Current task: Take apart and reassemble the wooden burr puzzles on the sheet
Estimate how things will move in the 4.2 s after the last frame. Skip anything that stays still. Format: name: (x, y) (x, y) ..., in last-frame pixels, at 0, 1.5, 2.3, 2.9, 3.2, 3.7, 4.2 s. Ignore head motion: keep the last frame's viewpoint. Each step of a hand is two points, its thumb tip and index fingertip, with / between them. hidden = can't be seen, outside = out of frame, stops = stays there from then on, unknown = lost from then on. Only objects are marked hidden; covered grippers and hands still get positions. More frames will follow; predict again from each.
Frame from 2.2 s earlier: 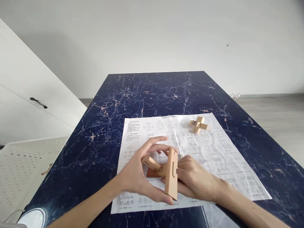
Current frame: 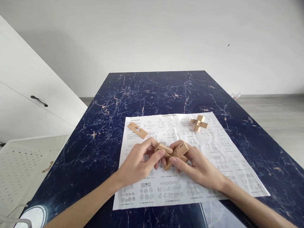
flat slotted wooden piece marked 1: (137, 130) (137, 130) (137, 130) (137, 130) (137, 130) (132, 141) (134, 138)
flat slotted wooden piece marked 2: (176, 155) (181, 150) (193, 144) (182, 150) (169, 137) (145, 124) (143, 127)
flat notched wooden piece marked 3: (165, 150) (161, 143) (138, 130) stops
left hand: (166, 149)/(162, 157) (160, 142)/(158, 148) (135, 121)/(132, 132) (125, 125)/(122, 134) (125, 126)/(122, 128) (145, 138)/(141, 121) (145, 135)/(145, 126)
right hand: (170, 158)/(172, 163) (174, 152)/(179, 155) (186, 138)/(181, 142) (176, 140)/(170, 142) (162, 132)/(169, 141) (141, 127)/(142, 120) (192, 126)/(187, 127)

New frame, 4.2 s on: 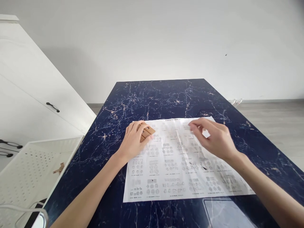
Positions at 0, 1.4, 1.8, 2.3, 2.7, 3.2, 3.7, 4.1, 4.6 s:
flat slotted wooden piece marked 1: (142, 138) (132, 133) stops
flat slotted wooden piece marked 2: (149, 129) (142, 124) stops
flat notched wooden piece marked 3: (145, 133) (137, 128) stops
notched wooden block marked 1: (202, 127) (202, 127) (202, 127) (202, 127) (202, 127) (202, 127) (184, 138) (168, 148) (168, 147)
notched wooden block marked 2: (194, 124) (194, 124) (194, 124) (194, 124) (194, 124) (194, 124) (191, 125) (174, 154) (170, 158)
notched wooden block marked 3: (199, 125) (199, 125) (199, 125) (199, 125) (199, 125) (199, 125) (195, 127) (173, 145) (166, 151)
left hand: (150, 136)/(150, 128) (158, 148)/(158, 150) (158, 149)/(157, 151) (158, 149)/(158, 152) (158, 148)/(158, 151) (157, 149)/(157, 152) (157, 149)/(157, 152) (170, 161)/(165, 139) (174, 168)/(172, 143)
right hand: (192, 127)/(188, 129) (184, 145)/(180, 146) (184, 145)/(180, 146) (184, 145)/(179, 146) (198, 130)/(195, 130) (211, 122)/(210, 124) (197, 125)/(203, 129) (180, 148)/(180, 148) (175, 155)/(171, 150)

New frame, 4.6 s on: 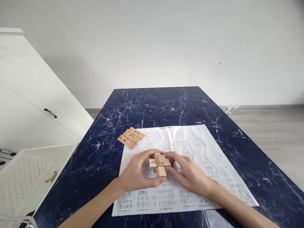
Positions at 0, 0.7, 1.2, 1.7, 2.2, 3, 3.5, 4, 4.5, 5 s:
notched wooden block marked 1: (160, 158) (165, 161) (164, 168) (165, 167) (165, 166) (160, 173) (171, 148) (166, 152) (165, 157) (168, 162)
notched wooden block marked 2: (161, 170) (163, 170) (163, 176) (163, 177) (163, 178) (158, 181) (159, 171) (145, 155) (143, 152) (143, 152)
notched wooden block marked 3: (157, 163) (156, 164) (159, 166) (160, 167) (161, 168) (164, 173) (175, 150) (170, 154) (165, 158) (168, 167)
left hand: (165, 181)/(164, 154) (169, 178)/(162, 155) (167, 185)/(165, 156) (169, 185)/(164, 157) (168, 185)/(164, 157) (169, 189)/(160, 188) (167, 186)/(162, 160) (153, 156)/(152, 142) (162, 161)/(160, 170) (164, 166)/(167, 170)
right hand: (167, 166)/(163, 161) (169, 163)/(173, 172) (165, 171)/(163, 172) (166, 169)/(162, 166) (164, 170)/(164, 168) (163, 201)/(158, 161) (175, 158)/(173, 140) (168, 164)/(168, 143) (167, 169)/(160, 144) (174, 173)/(153, 158)

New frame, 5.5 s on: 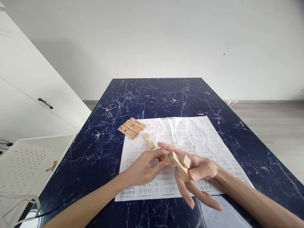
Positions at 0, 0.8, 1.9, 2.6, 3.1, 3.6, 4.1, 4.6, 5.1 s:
flat notched wooden piece marked 3: (133, 127) (133, 127) (133, 127) (133, 127) (133, 127) (133, 127) (133, 127) (130, 124) (138, 124)
notched wooden block marked 1: (181, 160) (159, 147) (153, 136) (156, 146) (155, 147) (150, 153) hidden hidden hidden
notched wooden block marked 2: (149, 141) (149, 141) (149, 141) (149, 146) (150, 153) hidden hidden hidden hidden
notched wooden block marked 3: (178, 165) (166, 144) (171, 137) (161, 144) (162, 145) (157, 147) (152, 150) (143, 142) hidden
left hand: (171, 162)/(170, 168) (162, 151)/(158, 159) (154, 142)/(147, 146) (164, 156)/(157, 135) (163, 154)/(160, 140) (158, 150)/(149, 147) (157, 149)/(151, 149) (149, 141)/(143, 139) (141, 136)/(139, 139)
right hand: (193, 173)/(154, 148) (168, 154)/(165, 130) (171, 145)/(171, 131) (165, 153)/(161, 147) (170, 150)/(162, 143) (171, 150)/(161, 141) (169, 155)/(157, 148) (170, 151)/(161, 145) (170, 151)/(160, 147)

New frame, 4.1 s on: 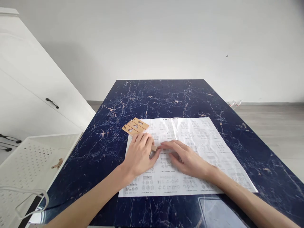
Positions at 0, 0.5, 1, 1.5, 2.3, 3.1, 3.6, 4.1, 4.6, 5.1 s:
flat slotted wooden piece marked 1: (130, 130) (130, 130) hidden hidden hidden (139, 133) stops
flat notched wooden piece marked 3: (136, 127) (134, 123) (141, 123) (141, 123) (141, 123) (141, 128) stops
notched wooden block marked 3: (154, 148) (146, 141) hidden hidden hidden hidden hidden hidden hidden hidden
left hand: (159, 148)/(153, 148) (151, 140)/(146, 138) (144, 135)/(142, 138) (145, 133)/(136, 121) (153, 136)/(146, 119) (150, 134)/(138, 119) (146, 133)/(135, 119) (146, 131)/(139, 117) (144, 133)/(136, 118) (144, 132)/(137, 118)
right hand: (171, 154)/(160, 146) (173, 150)/(163, 144) (172, 150)/(163, 146) (172, 150)/(163, 145) (173, 150)/(164, 145) (173, 149)/(164, 145) stops

